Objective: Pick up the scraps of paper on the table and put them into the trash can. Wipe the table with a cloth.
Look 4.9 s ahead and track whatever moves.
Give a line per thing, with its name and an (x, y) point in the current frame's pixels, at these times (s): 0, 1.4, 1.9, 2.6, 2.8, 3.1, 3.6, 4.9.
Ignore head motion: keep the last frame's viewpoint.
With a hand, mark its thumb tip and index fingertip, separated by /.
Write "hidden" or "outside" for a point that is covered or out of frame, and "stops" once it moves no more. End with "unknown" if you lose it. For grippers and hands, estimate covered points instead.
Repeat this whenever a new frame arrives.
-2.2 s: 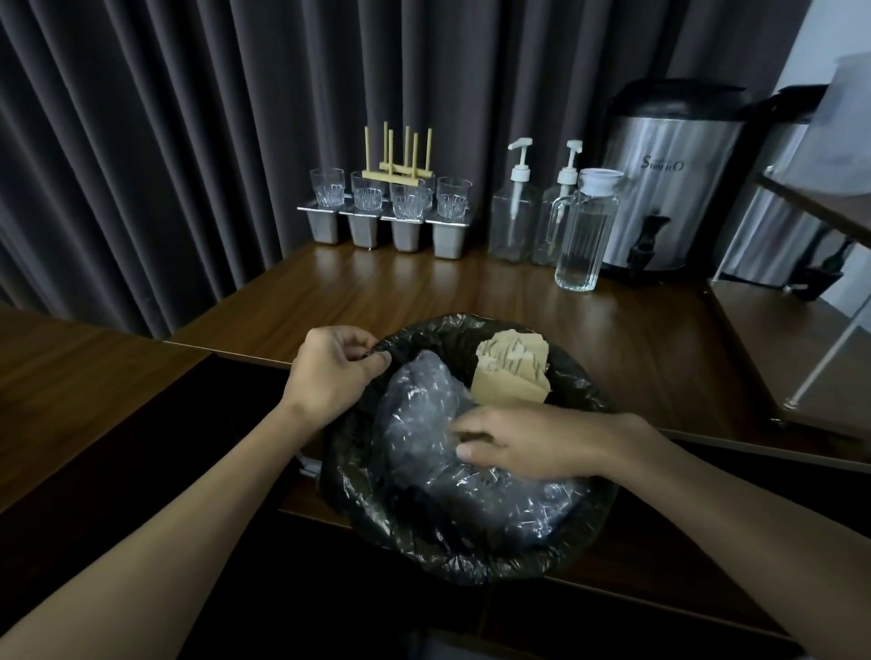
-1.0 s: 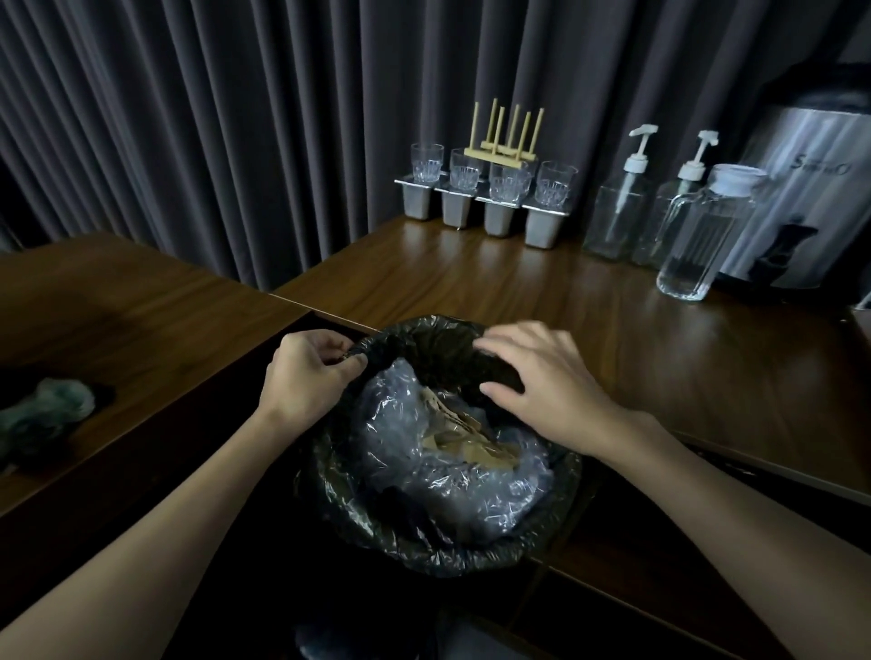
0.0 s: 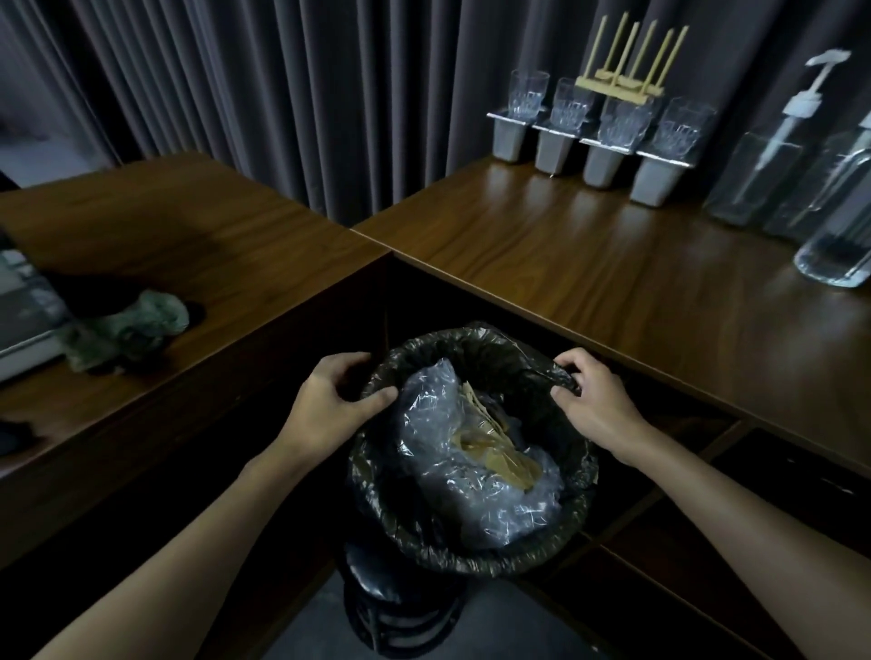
trash can with black liner: (472, 450) (412, 502) (413, 462) stops
brown paper scraps: (490, 441) (438, 477) (437, 459) (437, 459) (437, 459) (437, 459) (437, 459) hidden
green cloth: (125, 333) (125, 333) (125, 333) (125, 333) (130, 314) (142, 309) (257, 275) (253, 257)
left hand: (393, 388)/(371, 357) (350, 502)/(333, 469) (346, 480)/(320, 449) (156, 323)/(148, 312) (126, 333)/(105, 308) (111, 327)/(116, 312) (204, 257)/(192, 255) (179, 251)/(179, 258)
right hand: (554, 389)/(549, 365) (481, 476)/(480, 436) (475, 451)/(480, 411) (274, 306)/(268, 294) (187, 313)/(178, 302) (178, 294)/(173, 289) (299, 229)/(299, 239) (290, 217)/(287, 218)

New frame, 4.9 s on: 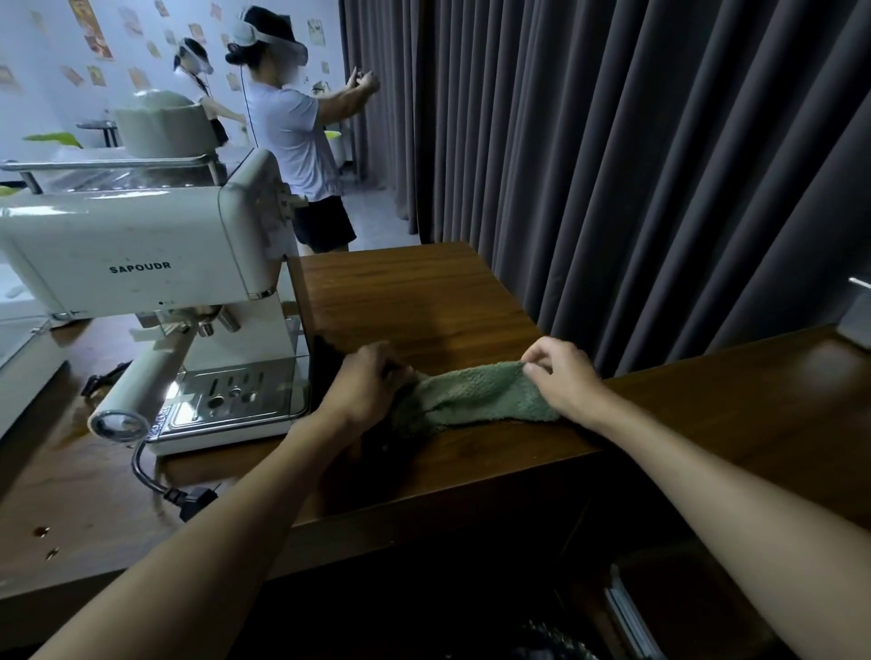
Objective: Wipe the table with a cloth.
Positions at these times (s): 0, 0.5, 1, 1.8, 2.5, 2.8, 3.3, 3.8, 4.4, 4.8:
green cloth: (470, 397) (486, 404) (480, 408) (493, 415) (494, 392) (491, 396) (488, 418) (498, 428) (510, 409) (530, 385)
left hand: (408, 369)/(405, 376) (424, 386)/(430, 367) (441, 396)/(427, 401) (463, 411)/(465, 393) (450, 362)/(441, 336) (453, 392)/(444, 376) (485, 385)/(482, 366) (540, 395)/(565, 384) (547, 361)/(572, 350) (525, 332)/(523, 328)
right hand: (524, 362)/(520, 363) (553, 393)/(540, 400) (514, 388)/(522, 359) (549, 391)/(542, 391) (553, 360)/(560, 348) (533, 404)/(553, 378) (540, 395)/(552, 396) (563, 405)/(569, 397) (573, 365)/(580, 361) (591, 334)/(597, 336)

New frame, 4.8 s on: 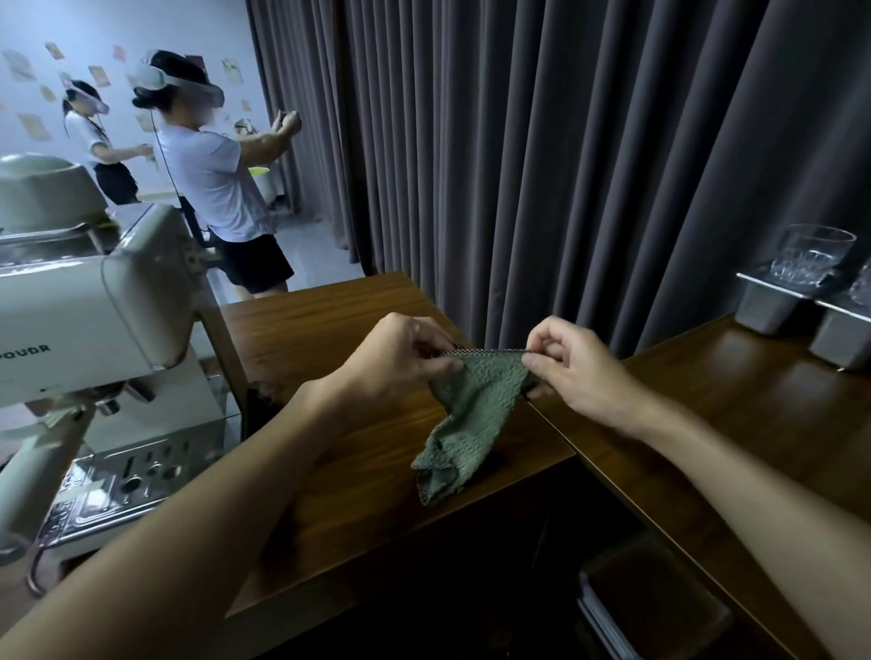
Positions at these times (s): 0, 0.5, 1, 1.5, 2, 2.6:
green cloth: (470, 415) (475, 402) (459, 399) (400, 424) (406, 472) (373, 487)
left hand: (460, 363)/(457, 358) (445, 340)/(438, 333) (423, 309)/(418, 316) (354, 364)/(361, 364) (384, 457)/(388, 444) (352, 510)/(347, 471)
right hand: (521, 357)/(526, 359) (532, 328)/(530, 319) (522, 313)/(515, 304) (433, 344)/(424, 334) (437, 449)/(421, 442) (389, 491)/(378, 453)

